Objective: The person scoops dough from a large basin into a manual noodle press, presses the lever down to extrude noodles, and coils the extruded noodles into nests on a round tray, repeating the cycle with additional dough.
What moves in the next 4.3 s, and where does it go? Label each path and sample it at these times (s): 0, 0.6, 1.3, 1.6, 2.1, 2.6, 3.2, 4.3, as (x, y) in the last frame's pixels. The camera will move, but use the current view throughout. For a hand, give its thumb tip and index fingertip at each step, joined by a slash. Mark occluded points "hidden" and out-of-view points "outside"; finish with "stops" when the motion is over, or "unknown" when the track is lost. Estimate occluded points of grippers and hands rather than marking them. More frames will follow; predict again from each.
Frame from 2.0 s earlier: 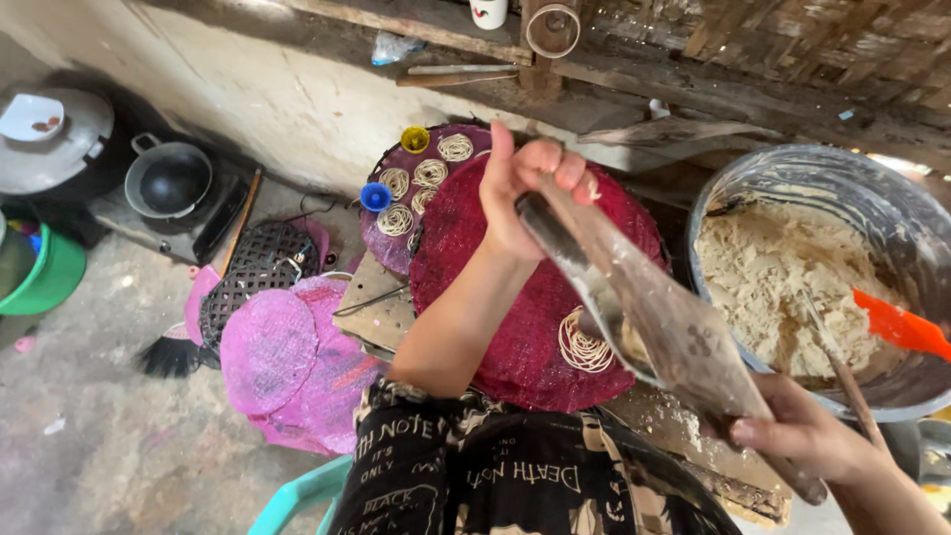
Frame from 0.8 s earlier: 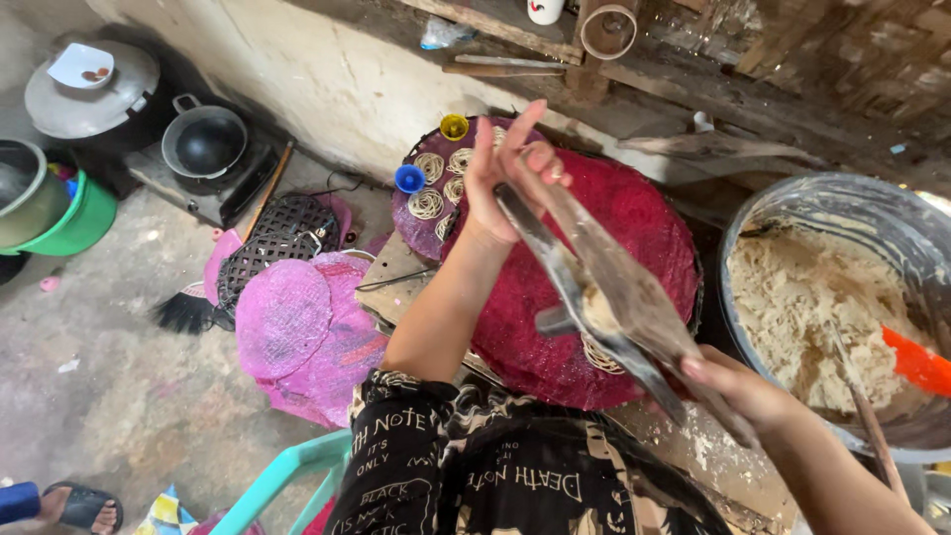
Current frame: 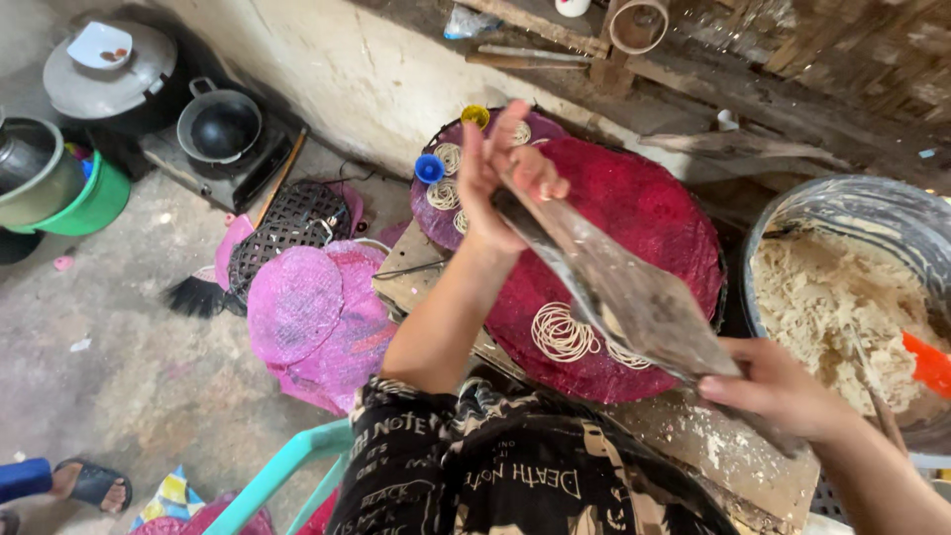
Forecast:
wooden noodle press plunger: (642, 302) (648, 326) (568, 257) (585, 250) (559, 250) (567, 280) (609, 238) (604, 268)
noodle press barrel with wooden handles: (597, 309) (604, 331) (534, 270) (550, 268) (527, 268) (538, 293) (585, 256) (579, 283)
left hand: (469, 130)/(523, 108) (505, 162)/(553, 149) (401, 103)/(446, 80) (390, 114)/(436, 86) (353, 116)/(400, 84) (396, 156)/(438, 135) (461, 83)/(517, 65) (445, 109)/(499, 109)
right hand: (699, 389)/(692, 383) (712, 406)/(690, 397) (635, 301)/(620, 336) (644, 301)/(640, 327) (631, 306)/(631, 322) (631, 327)/(635, 353) (679, 276)/(668, 325) (672, 314)/(662, 327)

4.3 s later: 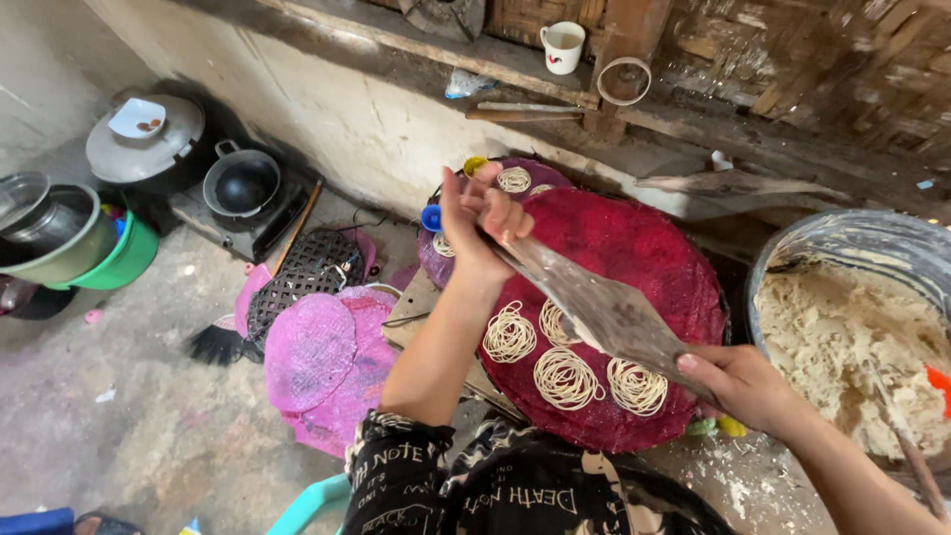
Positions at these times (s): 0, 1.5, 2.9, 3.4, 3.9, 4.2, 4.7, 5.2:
wooden noodle press plunger: (606, 312) (339, 380) (338, 392) (345, 387) (348, 379) (371, 382) (368, 394) (413, 360)
noodle press barrel with wooden handles: (582, 327) (385, 374) (385, 392) (390, 389) (396, 396) (416, 398) (416, 406) (457, 375)
left hand: (445, 170)/(494, 168) (378, 352)/(389, 347) (404, 373)/(393, 357) (419, 378)/(400, 360) (426, 381)/(408, 366) (438, 381)/(422, 371) (424, 386)/(427, 369) (457, 308)/(462, 287)
right hand: (680, 355)/(672, 367) (546, 306)/(529, 295) (552, 301)/(533, 299) (553, 309)/(535, 305) (629, 391)/(614, 387) (622, 396)/(605, 393) (612, 376)/(583, 355) (869, 391)/(866, 377)

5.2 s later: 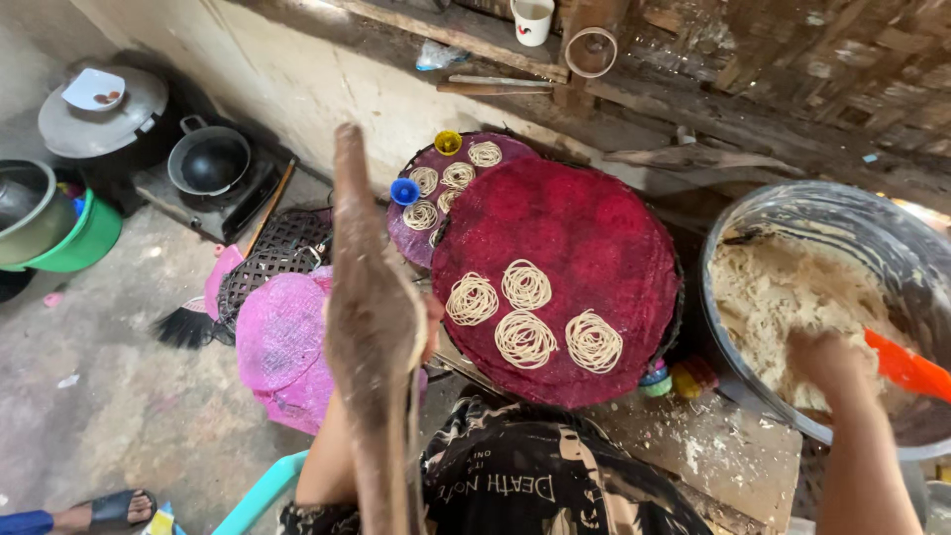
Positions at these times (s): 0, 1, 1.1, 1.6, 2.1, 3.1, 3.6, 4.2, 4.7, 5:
wooden noodle press plunger: (371, 320) (496, 294) (502, 294) (772, 236) outside (891, 279) (754, 327) (723, 334) (715, 346) (744, 365)
noodle press barrel with wooden handles: (416, 334) (452, 289) (456, 291) (710, 265) (778, 318) (678, 227) (634, 274) (623, 292) (700, 276) (764, 309)
wooden-handled dough spatula: (834, 389) (834, 389) (834, 389) (834, 389) (834, 389) hidden hidden hidden (922, 358) outside
left hand: (414, 268)/(422, 250) (523, 318)/(518, 260) (524, 322)/(519, 255) (671, 302)/(670, 280) (721, 318)/(743, 301) (756, 267)/(755, 236) (684, 312)/(684, 271) (659, 325)/(674, 287) (704, 298)/(718, 261) (754, 315)/(764, 292)
right hand: (813, 355)/(810, 342) (617, 307)/(600, 299) (626, 309)/(611, 301) (747, 250)/(785, 207) outside (803, 370)/(844, 347) (862, 388)/(860, 384) (753, 353)/(750, 350) (926, 399)/(901, 390) outside

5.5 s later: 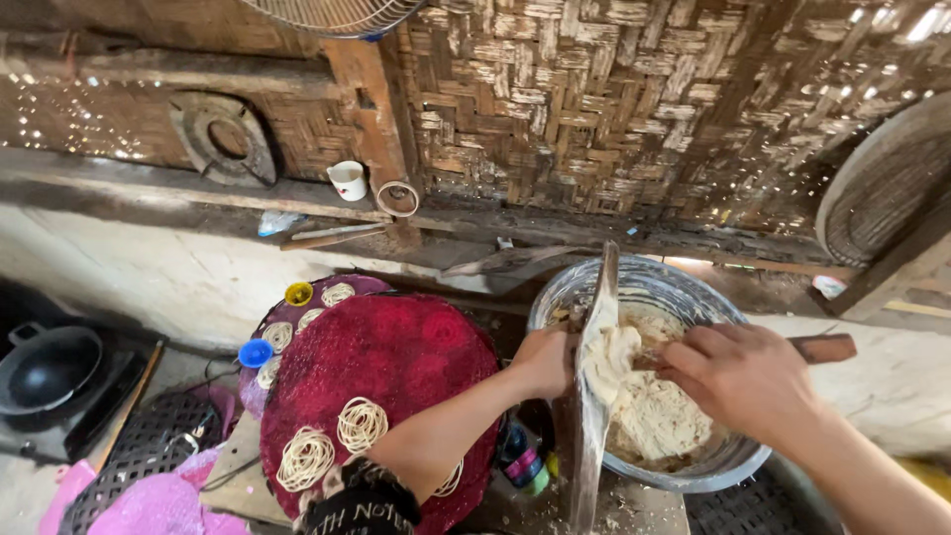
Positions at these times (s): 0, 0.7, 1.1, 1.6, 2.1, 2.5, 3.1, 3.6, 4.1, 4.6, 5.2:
wooden noodle press plunger: (568, 431) (575, 420) (563, 418) (573, 399) (572, 423) (561, 408) (595, 395) (580, 400) (570, 423) (582, 432) (581, 407)
noodle press barrel with wooden handles: (599, 364) (608, 360) (597, 353) (560, 313) (603, 347) (589, 337) (618, 327) (604, 333) (594, 340) (574, 340) (544, 315)
wooden-handled dough spatula: (743, 354) (747, 352) (724, 371) (656, 354) (703, 343) (689, 362) (646, 371) (643, 364) (644, 364) (656, 355) (737, 356)
left hand: (580, 363)/(584, 344) (594, 367)/(594, 340) (573, 353)/(575, 328) (577, 314)/(578, 302) (595, 362)/(593, 341) (581, 354)/(577, 335) (609, 340)/(596, 319) (594, 335)/(580, 317) (589, 338)/(578, 324) (585, 346)/(583, 331) (542, 311)/(571, 312)
right hand: (668, 374)/(658, 355) (726, 364)/(737, 345) (708, 383)/(685, 351) (690, 367)/(710, 353) (705, 346)/(733, 341) (661, 353)/(646, 327) (673, 375)/(678, 362) (678, 387)/(700, 388) (667, 393)/(684, 389) (676, 398)/(688, 392) (739, 417)/(745, 413)

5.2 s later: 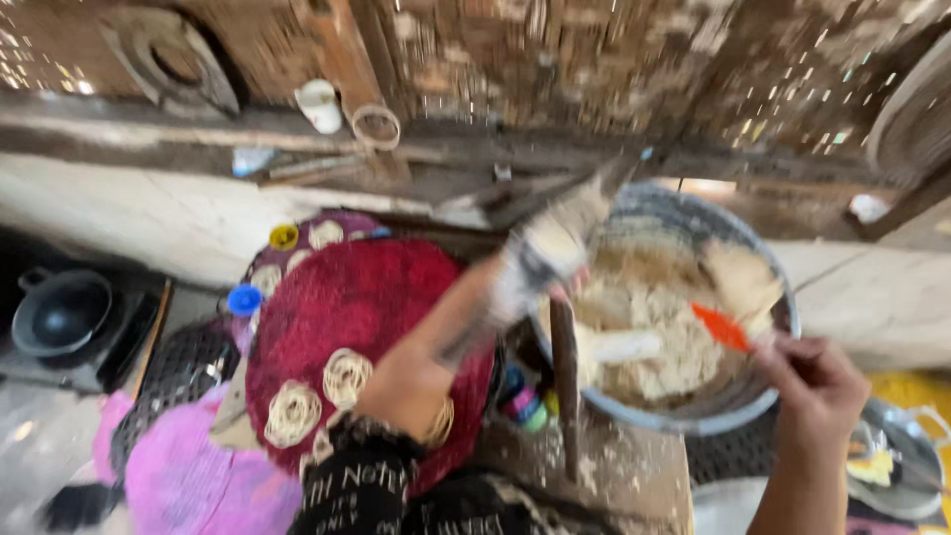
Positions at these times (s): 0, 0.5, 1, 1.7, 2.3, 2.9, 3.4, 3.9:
wooden noodle press plunger: (576, 354) (589, 323) (654, 257) (465, 192) (161, 375) (255, 346) (466, 420) (513, 330)
noodle press barrel with wooden handles: (538, 256) (504, 198) (582, 251) (437, 290) outside (1, 472) (213, 357) (398, 359)
wooden-handled dough spatula: (755, 315) (671, 356) (712, 339) (674, 353) (578, 423) stops
round red mesh tray: (369, 364) (369, 364) (369, 364) (369, 364) (358, 371) (325, 390) stops
left hand: (535, 252)/(569, 250) (515, 239)/(533, 217) (617, 261)/(612, 209) (455, 282)/(431, 246) outside (102, 431)/(59, 408) (327, 389)/(302, 299) (405, 380)/(412, 334)
right hand: (747, 358)/(754, 353) (658, 362)/(666, 355) (686, 363)/(688, 360) (694, 345)/(711, 335) (523, 319)/(518, 321) (532, 428)/(524, 437) (530, 451)/(486, 412) (503, 402)/(524, 272)

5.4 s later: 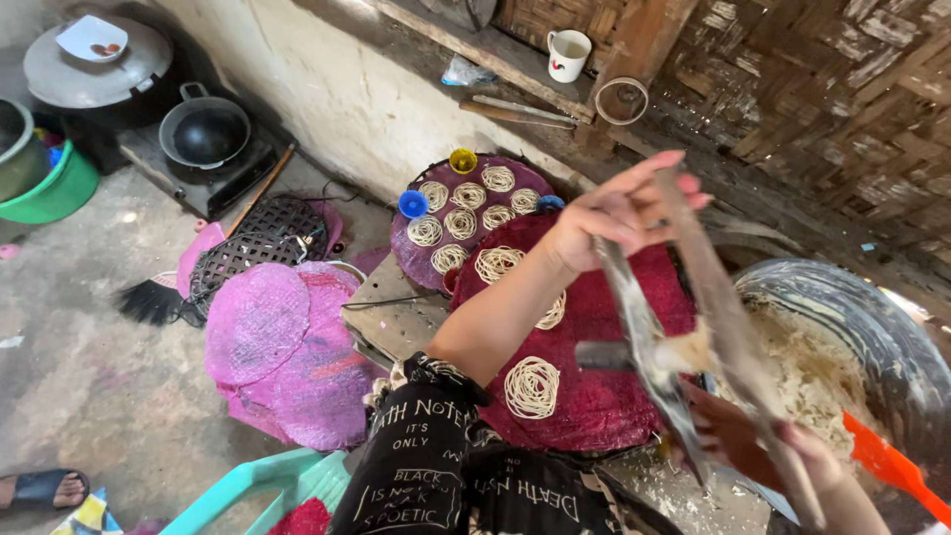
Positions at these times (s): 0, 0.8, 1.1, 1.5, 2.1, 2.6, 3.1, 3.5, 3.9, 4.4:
wooden noodle press plunger: (731, 345) (677, 354) (669, 346) (659, 371) (725, 415) (701, 418) (670, 412) (665, 447) (733, 416) (687, 366)
noodle press barrel with wooden handles: (642, 349) (622, 354) (613, 335) (609, 356) (656, 401) (645, 395) (623, 394) (618, 430) (675, 389) (644, 358)
left hand: (633, 235)/(681, 155) (550, 170)/(586, 188) (539, 158)/(569, 183) (559, 209)/(579, 224) (616, 203)/(648, 227) (588, 214)/(612, 249) (564, 208)/(583, 251) (570, 251)/(584, 287) (632, 183)/(693, 202) (605, 176)/(654, 186)
right hand: (777, 431)/(671, 392) (743, 453)/(706, 419) (723, 453)/(694, 425) (703, 465)/(676, 443) (772, 511)/(708, 477) (749, 527)/(711, 500) (723, 521)/(699, 487) outside/(680, 500) (768, 506)/(733, 480) (726, 431)/(704, 440)

